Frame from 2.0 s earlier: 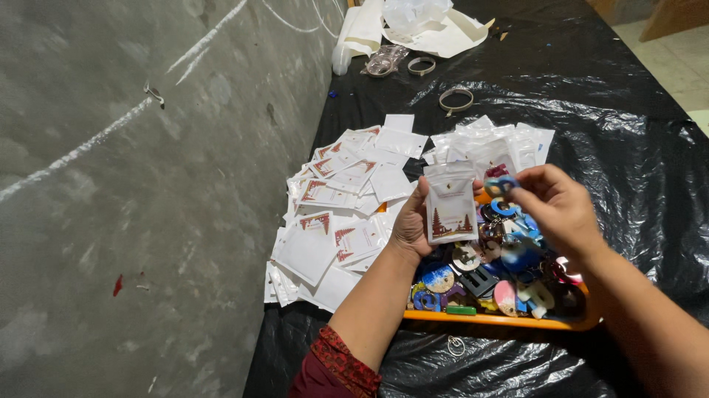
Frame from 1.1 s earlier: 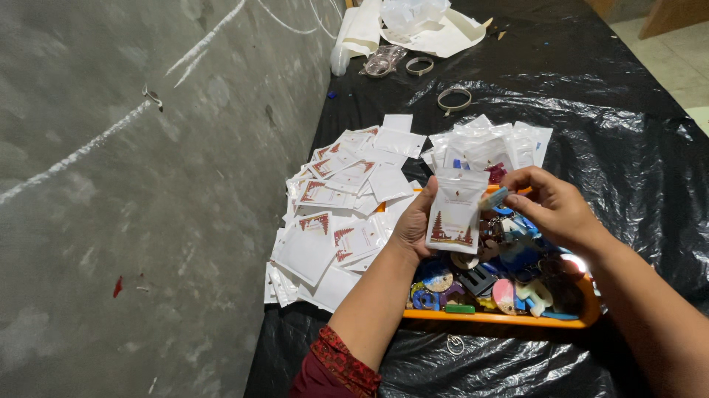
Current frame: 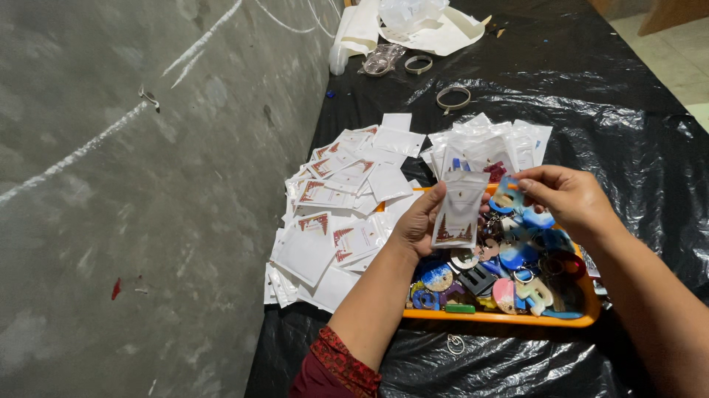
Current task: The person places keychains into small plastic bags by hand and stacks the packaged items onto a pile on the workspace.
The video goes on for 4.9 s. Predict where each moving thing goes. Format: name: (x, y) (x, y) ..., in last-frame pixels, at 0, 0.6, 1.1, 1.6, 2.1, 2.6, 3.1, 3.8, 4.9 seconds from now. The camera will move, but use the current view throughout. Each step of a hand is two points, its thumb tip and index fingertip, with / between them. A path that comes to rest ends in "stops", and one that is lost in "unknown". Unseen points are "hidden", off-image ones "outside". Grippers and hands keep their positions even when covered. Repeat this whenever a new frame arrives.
small printed plastic bag: (459, 210) (465, 226) (464, 228) (472, 221) (478, 220) (480, 222) (483, 216) (481, 227) (494, 165)
blue and beige letter keychain: (507, 195) (486, 205) (478, 213) (479, 212) (482, 212) (483, 223) (482, 225) (481, 234) (495, 173)
left hand: (445, 183)/(480, 189) (467, 207)/(486, 198) (468, 206)/(481, 198) (484, 233)/(488, 215) (485, 225)/(487, 221) (483, 223)/(485, 220) (483, 216)/(488, 205) (470, 198)/(476, 202) (399, 186)/(408, 177)
right hand: (521, 184)/(514, 180) (504, 201)/(500, 192) (489, 229)/(483, 209) (493, 219)/(496, 204) (497, 215)/(501, 206) (499, 212)/(495, 217) (499, 204)/(499, 177) (500, 205)/(493, 186) (512, 188)/(510, 176)

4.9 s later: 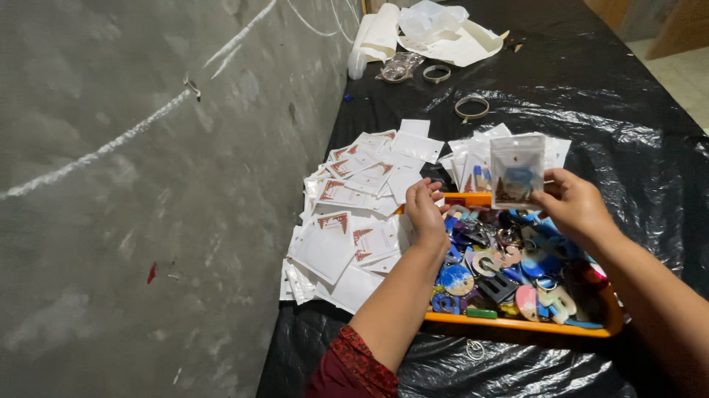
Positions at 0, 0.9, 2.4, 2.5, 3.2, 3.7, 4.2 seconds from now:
small printed plastic bag: (516, 172) (564, 159) (552, 155) stops
blue and beige letter keychain: (517, 180) (567, 166) hidden hidden hidden hidden hidden
small printed plastic bag: (405, 185) (405, 185) (413, 179) (426, 167) (502, 187) (478, 212) (499, 235)
left hand: (421, 189)/(430, 180) (429, 191)/(440, 184) (489, 225)/(489, 226) (488, 216)/(482, 228) (478, 191)/(467, 192) (444, 180)/(498, 173) (495, 199)/(531, 220)
right hand: (534, 196)/(531, 183) (577, 177)/(581, 168) (422, 183)/(420, 181) (442, 165)/(449, 169) (511, 213)/(510, 199) (505, 227)/(501, 240) (518, 213)/(518, 203)

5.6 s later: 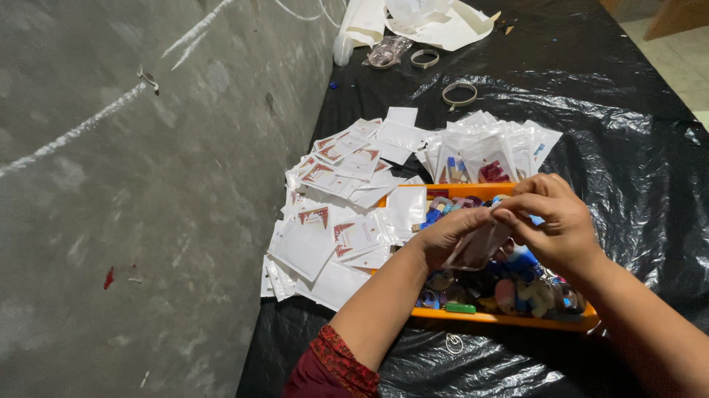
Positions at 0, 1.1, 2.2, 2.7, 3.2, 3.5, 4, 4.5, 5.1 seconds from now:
small printed plastic bag: (479, 241) (475, 231) (446, 199) (459, 203) (461, 203) (462, 204) (460, 203) (457, 204) (449, 204)
left hand: (491, 211)/(518, 222) (485, 206)/(503, 215) (438, 171)/(463, 174) (454, 181)/(484, 183) (461, 183)/(481, 195) (459, 186)/(485, 188) (459, 183)/(483, 198) (451, 181)/(480, 191) (441, 170)/(477, 185)
right hand: (497, 217)/(498, 209) (508, 221)/(500, 207) (515, 198)/(509, 197) (520, 189)/(500, 191) (511, 204)/(503, 186) (508, 205)/(504, 191) (515, 199)/(503, 186) (514, 208)/(497, 182) (514, 200)/(516, 209)

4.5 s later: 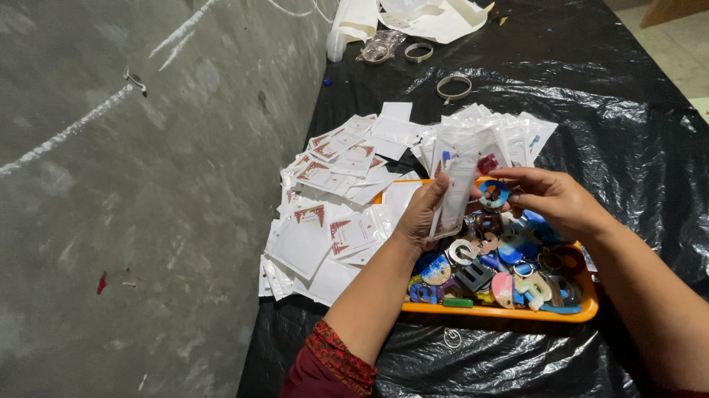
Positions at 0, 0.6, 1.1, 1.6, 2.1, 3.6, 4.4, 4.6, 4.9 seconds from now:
small printed plastic bag: (453, 198) (445, 198) (453, 202) (452, 202) (445, 196) (463, 209) (481, 226) (478, 230) (484, 230)
blue ring-shaped keychain: (493, 193) (500, 199) (503, 205) (497, 204) (503, 208) (500, 184) (521, 195) (511, 207) (513, 208)
left hand: (446, 174)/(475, 184) (436, 164)/(472, 178) (443, 170)/(485, 186) (441, 171)/(485, 183) (430, 165)/(471, 173) (460, 182)/(484, 182) (480, 231)/(505, 210) (482, 235)/(508, 213) (482, 238)/(509, 214)
right hand: (511, 200)/(493, 175) (510, 192)/(512, 201) (510, 193)/(520, 204) (511, 200)/(504, 194) (516, 204)/(504, 195) (507, 191)/(502, 180) (534, 192)/(527, 172) (528, 204)/(512, 188) (525, 206)/(511, 188)

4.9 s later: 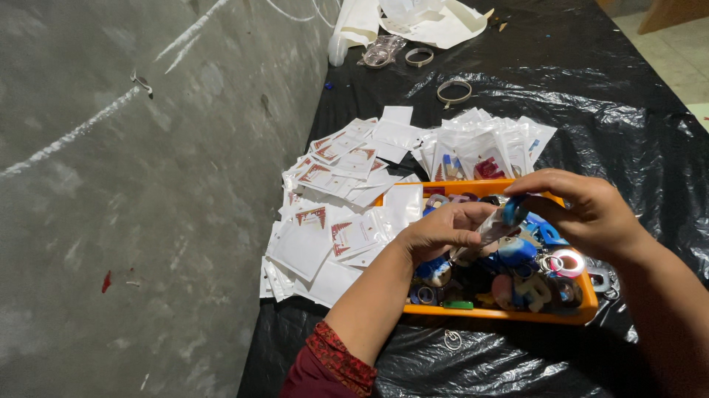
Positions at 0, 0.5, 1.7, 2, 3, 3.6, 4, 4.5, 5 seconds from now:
small printed plastic bag: (484, 232) (482, 233) (480, 231) (480, 231) (478, 235) (469, 233) (467, 229) (470, 225) (498, 217)
blue ring-shaped keychain: (513, 210) (497, 217) (496, 217) (495, 216) (492, 223) (495, 214) (478, 229) (465, 236) (494, 230)
left hand: (482, 240)/(509, 217) (477, 238)/(506, 214) (474, 233)/(505, 213) (472, 230)/(504, 210) (477, 227)/(507, 217) (481, 207)/(506, 213) (476, 203)/(493, 213) (470, 199)/(498, 209) (493, 222)/(503, 221)
right hand: (525, 208)/(511, 190) (511, 220)/(502, 207) (515, 208)/(509, 198) (515, 214)/(508, 199) (501, 229)/(490, 211) (509, 210)/(500, 193) (501, 209)/(488, 187) (500, 208)/(503, 208) (509, 196)/(512, 172)

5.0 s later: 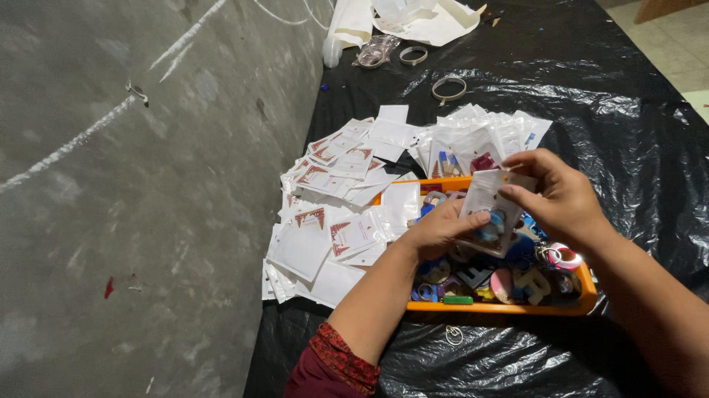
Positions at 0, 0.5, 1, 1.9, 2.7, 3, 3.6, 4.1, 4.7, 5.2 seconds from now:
small printed plastic bag: (493, 212) (482, 216) (478, 224) (474, 191) (606, 102) (553, 118) (512, 141) hidden hidden hidden
blue ring-shaped keychain: (490, 226) (481, 229) (479, 237) (474, 205) (594, 114) (547, 126) hidden hidden hidden hidden
small printed plastic bag: hidden hidden hidden hidden hidden hidden (358, 164) (358, 164) (351, 172) (370, 156)
left hand: (488, 218)/(498, 216) (472, 193)/(474, 192) (479, 197)/(469, 197) (423, 172)/(437, 168) (443, 186)/(454, 183) (445, 185)/(456, 182) (451, 186)/(459, 182) (444, 182)/(454, 187) (453, 214)/(465, 205) (464, 214)/(466, 204)
right hand: (503, 191)/(505, 167) (493, 196)/(491, 190) (473, 198)/(479, 198) (483, 202)/(480, 191) (609, 109)/(622, 103) (553, 126)/(556, 127) (517, 146)/(512, 147) (453, 122)/(438, 112) (352, 195)/(354, 175) (391, 153)/(391, 159)

